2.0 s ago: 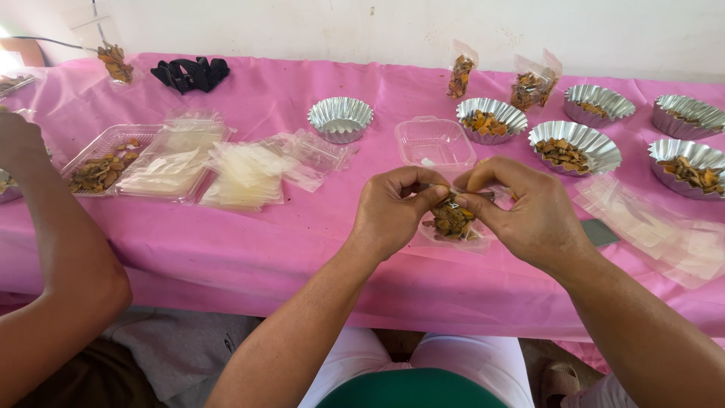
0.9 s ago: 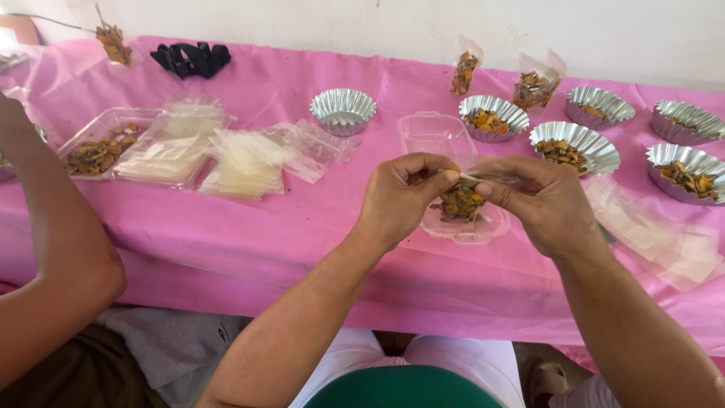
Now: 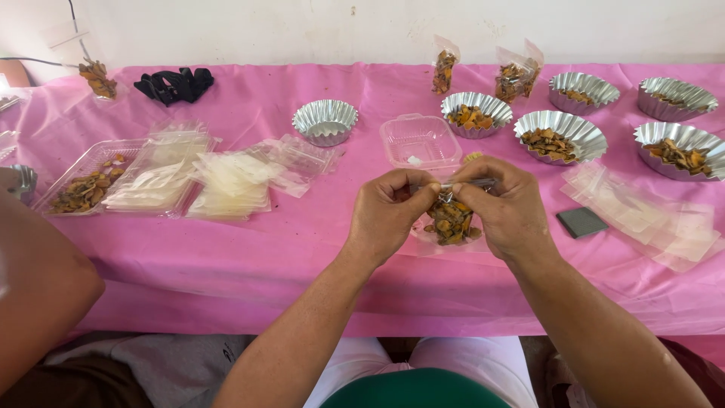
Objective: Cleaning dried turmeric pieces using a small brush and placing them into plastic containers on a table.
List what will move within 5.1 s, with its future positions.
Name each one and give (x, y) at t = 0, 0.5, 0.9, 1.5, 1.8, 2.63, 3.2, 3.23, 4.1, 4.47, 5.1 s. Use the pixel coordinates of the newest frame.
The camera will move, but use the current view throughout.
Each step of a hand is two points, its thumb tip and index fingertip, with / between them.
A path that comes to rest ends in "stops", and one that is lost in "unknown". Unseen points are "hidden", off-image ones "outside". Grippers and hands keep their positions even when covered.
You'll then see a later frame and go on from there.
clear zip bag of dried turmeric: (451, 215) (438, 210) (449, 214) (454, 187) (452, 203) (460, 192) (466, 173) (467, 172) (446, 180) (437, 193) (466, 198)
left hand: (435, 189)/(436, 182) (430, 185)/(428, 175) (444, 191)/(440, 182) (423, 185)/(428, 173) (430, 181)/(431, 173) (437, 196)/(430, 177) (440, 221)/(436, 190) (443, 224)/(438, 192) (432, 220)/(424, 215) (455, 228)/(442, 216) (449, 236)/(463, 197)
right hand: (448, 189)/(452, 178) (450, 195)/(450, 174) (468, 194)/(469, 189) (492, 160)/(491, 153) (475, 179)/(477, 171) (486, 189)/(477, 190) (493, 176)/(483, 180) (490, 176)/(481, 180) (444, 226)/(449, 204) (467, 234)/(462, 206) (449, 235)/(476, 198)

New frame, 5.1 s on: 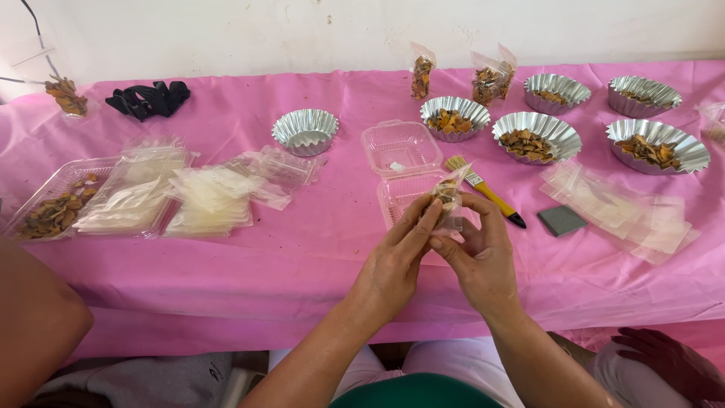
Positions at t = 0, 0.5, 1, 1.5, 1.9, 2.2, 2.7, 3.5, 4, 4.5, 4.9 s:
clear zip bag of dried turmeric: (447, 199) (444, 204) (441, 206) (442, 211) (441, 212) (436, 216) (431, 216) (395, 202) (398, 204) (444, 187) (441, 192)
left hand: (433, 239)/(444, 199) (430, 250)/(440, 205) (433, 250)/(441, 208) (438, 251)/(444, 212) (436, 249)/(444, 213) (440, 252)/(436, 214) (435, 249)/(435, 216) (422, 237)/(422, 240) (412, 237)/(420, 237) (409, 231)/(385, 194) (399, 239)/(408, 217)
right hand: (433, 238)/(457, 199) (439, 241)/(453, 196) (440, 240)/(449, 197) (438, 243)/(453, 198) (434, 239)/(444, 189) (442, 241)/(447, 192) (441, 246)/(444, 197) (442, 226)/(441, 202) (433, 232)/(435, 203) (448, 228)/(463, 211) (449, 236)/(467, 216)

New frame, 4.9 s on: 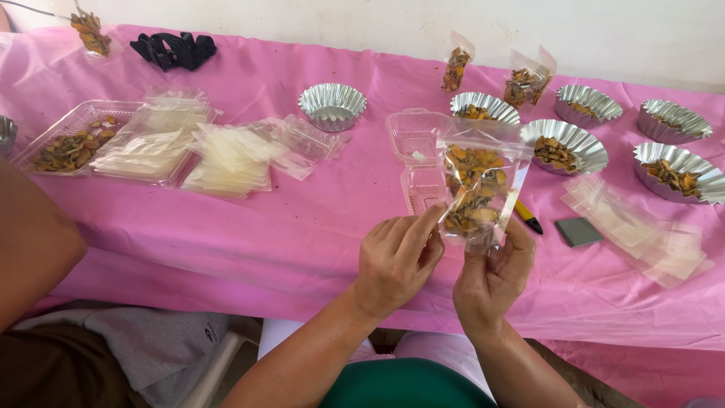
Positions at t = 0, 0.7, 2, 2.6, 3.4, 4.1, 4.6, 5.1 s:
clear zip bag of dried turmeric: (479, 185) (483, 198) (490, 198) (493, 230) (475, 172) (481, 70) (453, 58) (453, 58)
left hand: (427, 226)/(442, 204) (433, 233)/(423, 207) (438, 225)/(439, 211) (432, 243)/(436, 246) (387, 218)/(394, 190) (340, 224)/(347, 209) unknown
right hand: (479, 230)/(501, 212) (482, 252)/(496, 237) (468, 250)/(495, 237) (564, 236)/(532, 203) (530, 170)/(509, 150) (487, 49)/(480, 68) (466, 75)/(478, 70) (458, 124)/(461, 125)

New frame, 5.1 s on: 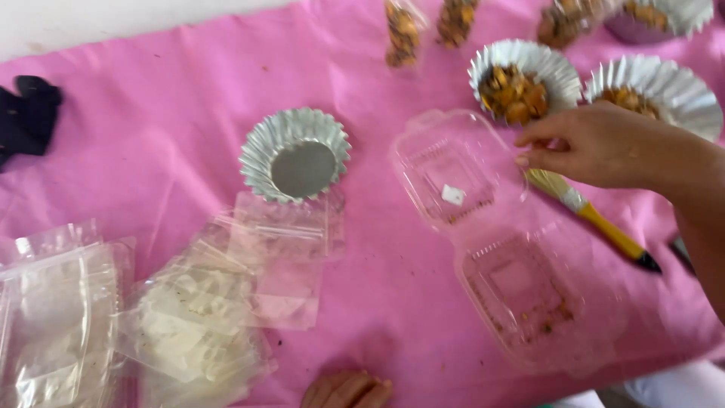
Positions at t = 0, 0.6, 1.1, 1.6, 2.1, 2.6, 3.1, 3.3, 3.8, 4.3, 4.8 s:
fluted metal tin of turmeric pieces: (523, 84) (523, 84) (523, 84) (523, 84) (528, 80) (388, 225) (351, 274) (364, 261) (387, 267) (402, 311) (390, 295)
left hand: (376, 386)/(389, 382) outside/(395, 398) (378, 267)/(387, 239) (399, 209)/(379, 229) (302, 271)/(349, 230) (295, 377)/(320, 351) (322, 317)/(334, 333) (343, 302)/(351, 295) (403, 283)/(391, 278) (365, 334)/(380, 335) (340, 298)/(379, 248)
right hand: (524, 161)/(517, 144) (514, 225)/(493, 208) (518, 231)/(502, 215) (647, 91)/(631, 78) (547, 110)/(546, 130) (448, 255)/(470, 276) (414, 312)/(385, 285) (462, 272)/(430, 235) (548, 269)/(530, 242) (560, 281)/(535, 249) (562, 375)/(524, 340)

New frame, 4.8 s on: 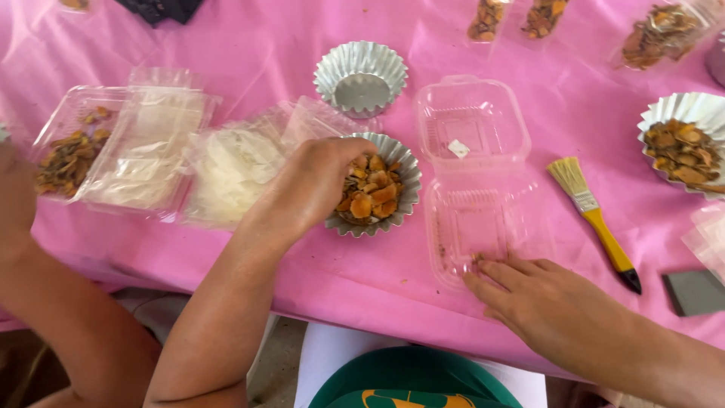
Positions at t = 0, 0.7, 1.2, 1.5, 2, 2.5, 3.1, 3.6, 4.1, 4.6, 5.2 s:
clear plastic clamshell container: (480, 173) (506, 162) stops
small yellow-handled brush: (592, 218) (592, 218) (592, 218) (592, 218) (612, 192) (479, 109) (537, 67) (567, 49) (567, 35) (580, 51) (633, 70)
orange dried turmeric slice: hidden (363, 168) (456, 123) (496, 114) (484, 101) (439, 72) (449, 72) (502, 128) (487, 121) (449, 90) (494, 253)
left hand: (332, 172)/(376, 151) (364, 157)/(381, 139) (454, 116)/(469, 62) (497, 120)/(504, 69) (482, 104)/(482, 65) (431, 81)/(422, 34) (439, 77)/(433, 22) (505, 130)/(523, 80) (484, 127)/(485, 87) (444, 92)/(428, 48) (469, 215)/(464, 216)
right hand: (485, 314)/(466, 277) (533, 245)/(520, 213) (456, 144)/(466, 131) (521, 151)/(526, 128) (613, 214)/(599, 185) (498, 154)/(472, 120) (522, 119)/(527, 71) (512, 120)/(512, 92) (521, 107)/(532, 63) (565, 107)/(573, 58) (630, 109)/(634, 60)

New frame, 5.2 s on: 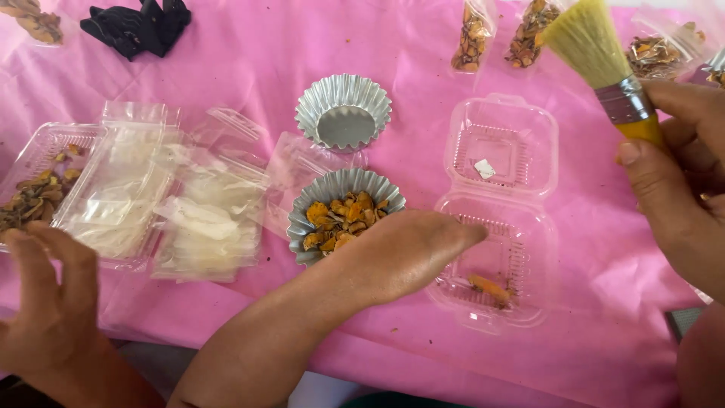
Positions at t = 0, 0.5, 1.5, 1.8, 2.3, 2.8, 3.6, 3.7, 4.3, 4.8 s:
small yellow-handled brush: (637, 122) (663, 113) (480, 200) (512, 148) (544, 126) (520, 135) (518, 173) (533, 164) (621, 126) (606, 129)
long orange dried turmeric slice: hidden hidden (429, 128) (435, 130) (479, 124) (487, 133) (441, 118) (447, 134) (485, 251) (485, 251)
left hand: (463, 257)/(458, 258) (373, 223)/(381, 252) (419, 139)/(425, 118) (424, 134)/(439, 124) (450, 136)/(470, 120) (465, 148)/(465, 115) (430, 133)/(439, 113) (434, 135)/(446, 131) (404, 230)/(408, 234) (339, 216)/(357, 184)
right hand: (629, 149)/(630, 98) (644, 141)/(639, 154) (490, 214)/(457, 181) (517, 175)/(507, 113) (533, 140)/(516, 110) (489, 169)/(497, 115) (511, 197)/(501, 138) (522, 191)/(522, 125) (609, 146)/(625, 62) (595, 152)/(617, 74)

